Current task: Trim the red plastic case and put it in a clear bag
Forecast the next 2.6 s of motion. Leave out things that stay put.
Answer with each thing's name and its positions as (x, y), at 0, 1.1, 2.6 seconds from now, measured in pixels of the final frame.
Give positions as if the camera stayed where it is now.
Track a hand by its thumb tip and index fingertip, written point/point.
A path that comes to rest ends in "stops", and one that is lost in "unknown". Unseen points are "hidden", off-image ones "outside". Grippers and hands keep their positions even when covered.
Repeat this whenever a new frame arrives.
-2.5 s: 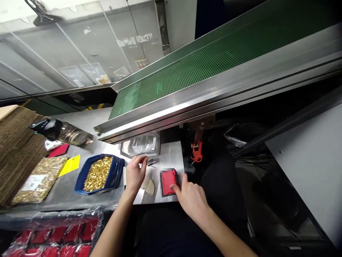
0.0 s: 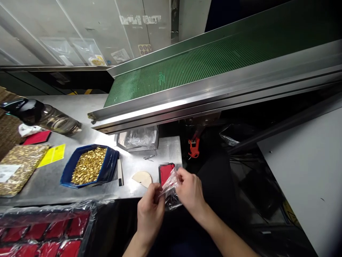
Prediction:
red and black plastic case: (167, 175) (178, 205) (178, 203)
clear plastic bag: (170, 191) (169, 180) (170, 206)
left hand: (163, 192)/(162, 193) (165, 176)/(159, 191) (160, 194)/(156, 208)
right hand: (177, 179)/(176, 185) (187, 221)/(188, 222) (185, 211)/(183, 213)

